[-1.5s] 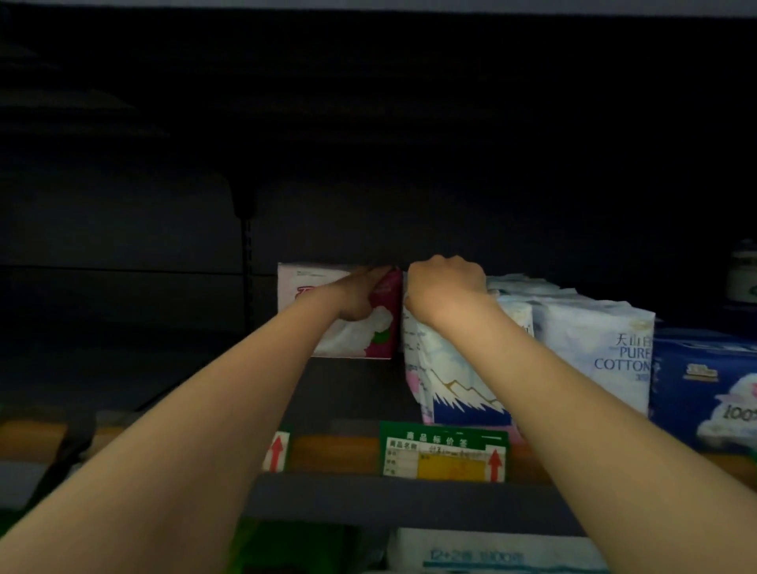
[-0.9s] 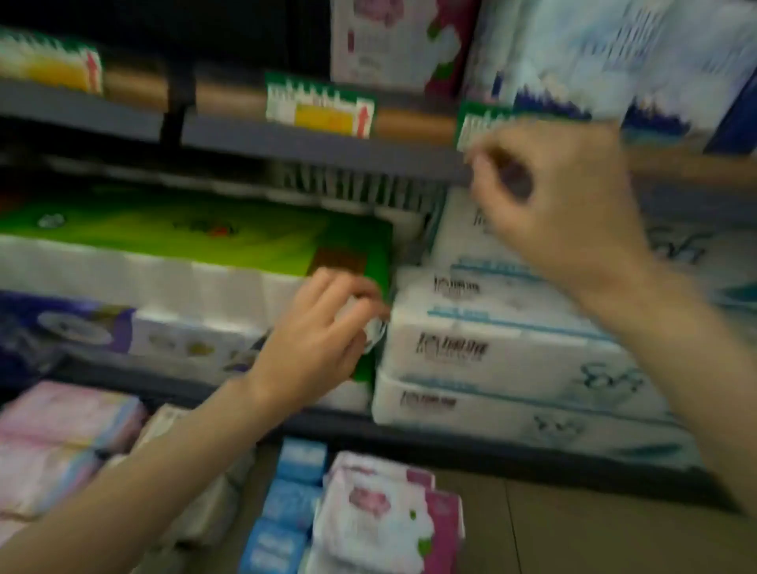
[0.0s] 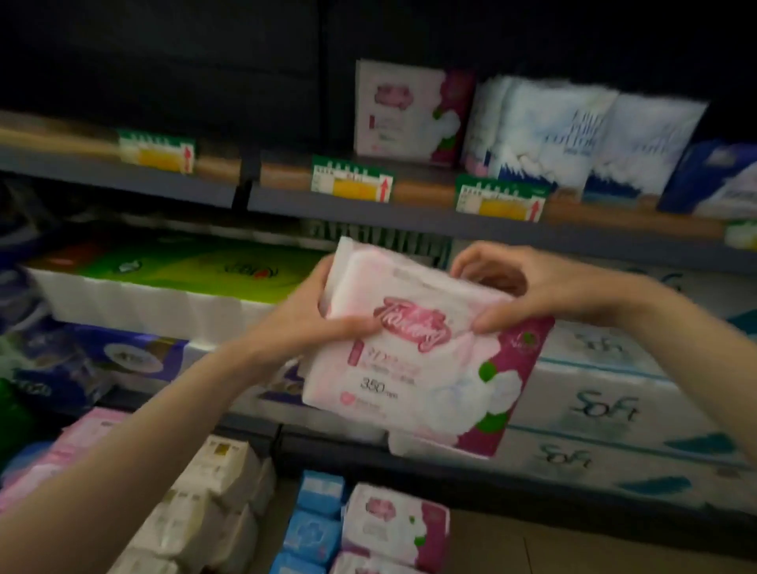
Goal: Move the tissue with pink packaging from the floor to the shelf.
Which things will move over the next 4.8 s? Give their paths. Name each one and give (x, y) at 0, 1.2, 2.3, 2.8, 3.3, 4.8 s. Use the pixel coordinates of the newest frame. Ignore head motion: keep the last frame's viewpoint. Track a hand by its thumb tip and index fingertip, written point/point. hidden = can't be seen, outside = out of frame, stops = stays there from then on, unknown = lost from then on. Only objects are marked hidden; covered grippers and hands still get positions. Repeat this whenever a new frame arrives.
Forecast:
pink and white tissue pack: (423, 349) (419, 123) hidden hidden (408, 125) (408, 125)
pink and white tissue pack: (396, 525) hidden (395, 518) (472, 469) (430, 219) (423, 2)
left hand: (382, 337)/(369, 266) (361, 109)/(380, 62) outside/(376, 568) (408, 498)/(414, 429) (376, 187)/(367, 156) (394, 79)/(396, 67)
right hand: (465, 329)/(449, 284) (495, 124)/(493, 109) (419, 567)/(412, 516) (487, 454)/(491, 426) (469, 312)/(457, 152) (451, 47)/(416, 18)

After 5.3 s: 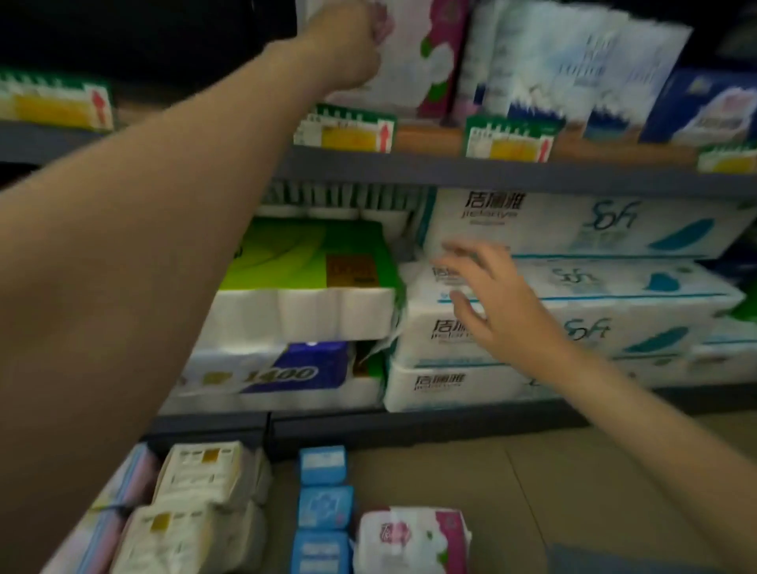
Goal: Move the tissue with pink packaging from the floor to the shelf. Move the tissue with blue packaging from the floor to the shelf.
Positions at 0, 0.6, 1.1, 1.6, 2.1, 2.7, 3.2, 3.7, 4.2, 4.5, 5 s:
pink and white tissue pack: (412, 542) (410, 541) (419, 385) outside outside outside hidden hidden hidden hidden hidden
small blue tissue pack: (323, 464) (323, 464) (323, 464) (323, 464) (323, 464) (323, 464) (323, 464) (323, 464) (338, 463) (336, 477) (281, 499)
left hand: (367, 37)/(388, 52) (342, 479)/(363, 449) (383, 413)/(379, 345) outside outside outside (285, 251)/(300, 214) (271, 531)/(272, 498) (303, 506)/(305, 477) (324, 488)/(317, 434) (273, 526)/(268, 503)
right hand: (447, 294)/(431, 263) outside/(381, 507) (432, 347)/(403, 307) (417, 127)/outside outside outside (400, 237)/(378, 197) (338, 484)/(320, 465) (345, 478)/(340, 449) (345, 462)/(336, 450) (307, 531)/(316, 490)

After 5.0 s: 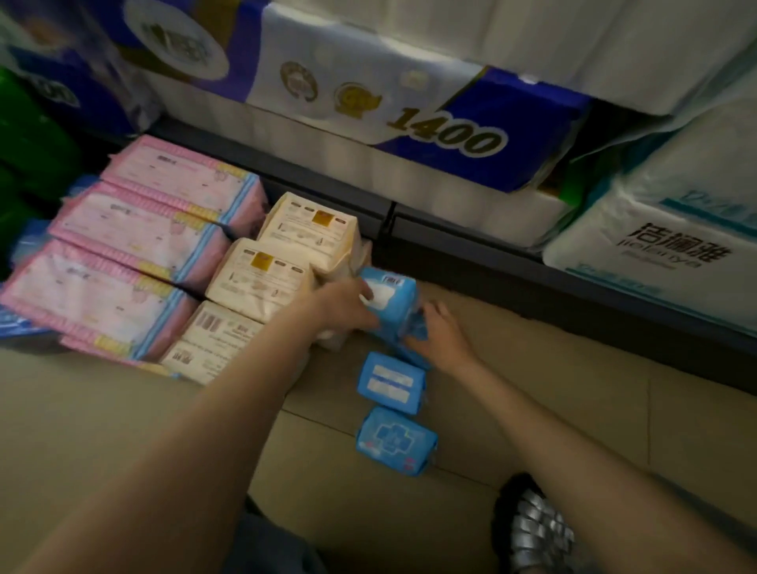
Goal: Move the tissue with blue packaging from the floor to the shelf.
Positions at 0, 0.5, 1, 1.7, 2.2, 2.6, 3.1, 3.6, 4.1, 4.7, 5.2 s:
small blue tissue pack: (386, 299) (373, 316) (372, 293) (380, 258) outside hidden hidden hidden hidden hidden hidden
small blue tissue pack: (410, 346) (410, 346) (410, 346) (415, 331) (557, 140) hidden hidden hidden hidden hidden hidden
left hand: (371, 321)/(369, 297) (369, 311)/(367, 271) (365, 292)/(366, 270) (374, 228)/(366, 217) outside unknown
right hand: (398, 343)/(416, 312) (396, 289)/(415, 266) (373, 319)/(378, 274) (402, 360)/(419, 324) (539, 167)/(562, 86) unknown

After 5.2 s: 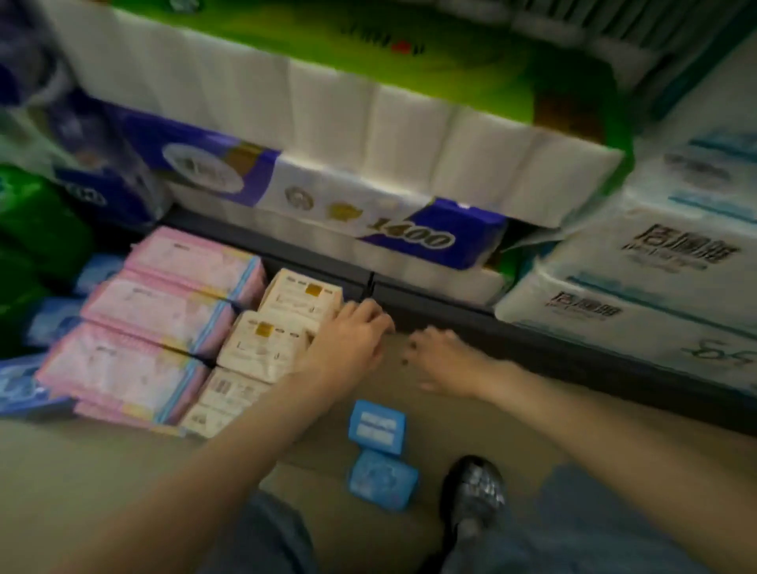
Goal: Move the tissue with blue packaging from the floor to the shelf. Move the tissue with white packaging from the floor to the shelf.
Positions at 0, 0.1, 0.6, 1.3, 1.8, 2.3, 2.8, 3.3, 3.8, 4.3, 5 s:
small blue tissue pack: (377, 427) (377, 427) (404, 398) (496, 218) hidden outside outside stops
small blue tissue pack: (382, 479) (382, 479) (399, 457) (438, 360) hidden hidden outside outside outside stops
cream white tissue pack: (302, 299) (302, 299) (302, 299) (302, 299) (302, 299) (302, 299) (302, 299) (302, 299) (302, 299) (302, 299) (273, 284)
left hand: (381, 339)/(393, 320) (361, 369)/(371, 350) (368, 484)/(396, 433) (420, 366)/(429, 313) unknown
right hand: (412, 380)/(397, 349) (386, 422)/(383, 395) (408, 418)/(410, 380) (496, 211)/(505, 171) unknown

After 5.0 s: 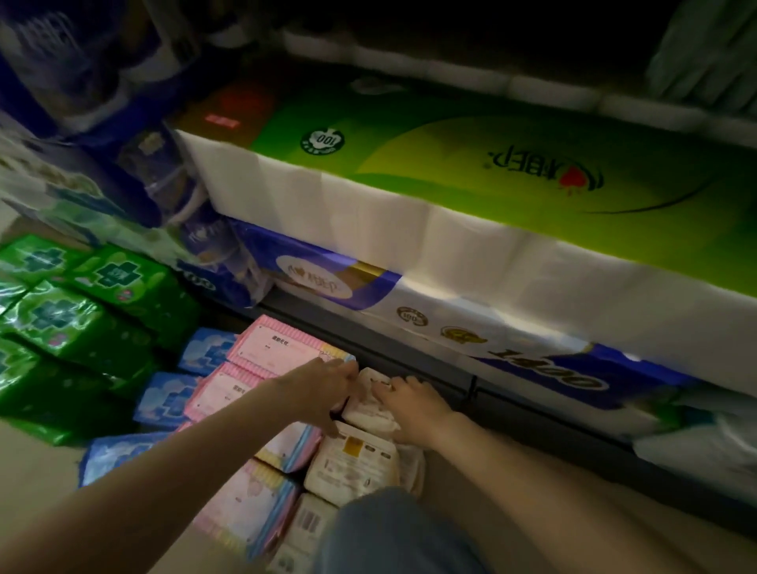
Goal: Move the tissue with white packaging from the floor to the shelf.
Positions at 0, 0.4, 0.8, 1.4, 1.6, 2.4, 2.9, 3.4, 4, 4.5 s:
cream white tissue pack: (373, 402) (374, 412) (335, 431) hidden hidden hidden hidden hidden hidden hidden
cream white tissue pack: (354, 465) (354, 465) (367, 487) (251, 446) hidden hidden outside outside outside outside
left hand: (341, 430)/(370, 385) (330, 455)/(361, 406) (342, 493)/(400, 431) (250, 385)/(337, 344) unknown
right hand: (394, 426)/(375, 388) (421, 434)/(416, 390) (417, 433)/(419, 379) (492, 340)/(494, 234) unknown

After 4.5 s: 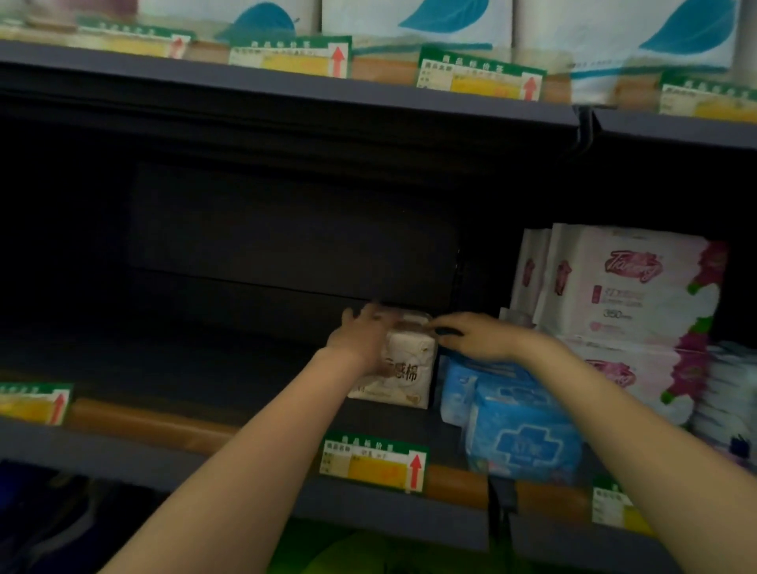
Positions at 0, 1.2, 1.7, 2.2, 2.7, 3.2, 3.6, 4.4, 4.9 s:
cream white tissue pack: (394, 367) hidden hidden hidden hidden hidden (324, 465) hidden hidden
cream white tissue pack: hidden hidden hidden outside outside outside outside (399, 392) (399, 392)
cream white tissue pack: outside outside outside outside outside outside outside (316, 308) (389, 298)
left hand: (393, 369)/(399, 309) outside outside outside outside outside outside/(343, 564) (303, 288)/(309, 216) (369, 303)/(389, 247)
right hand: (437, 334)/(418, 325) outside unknown

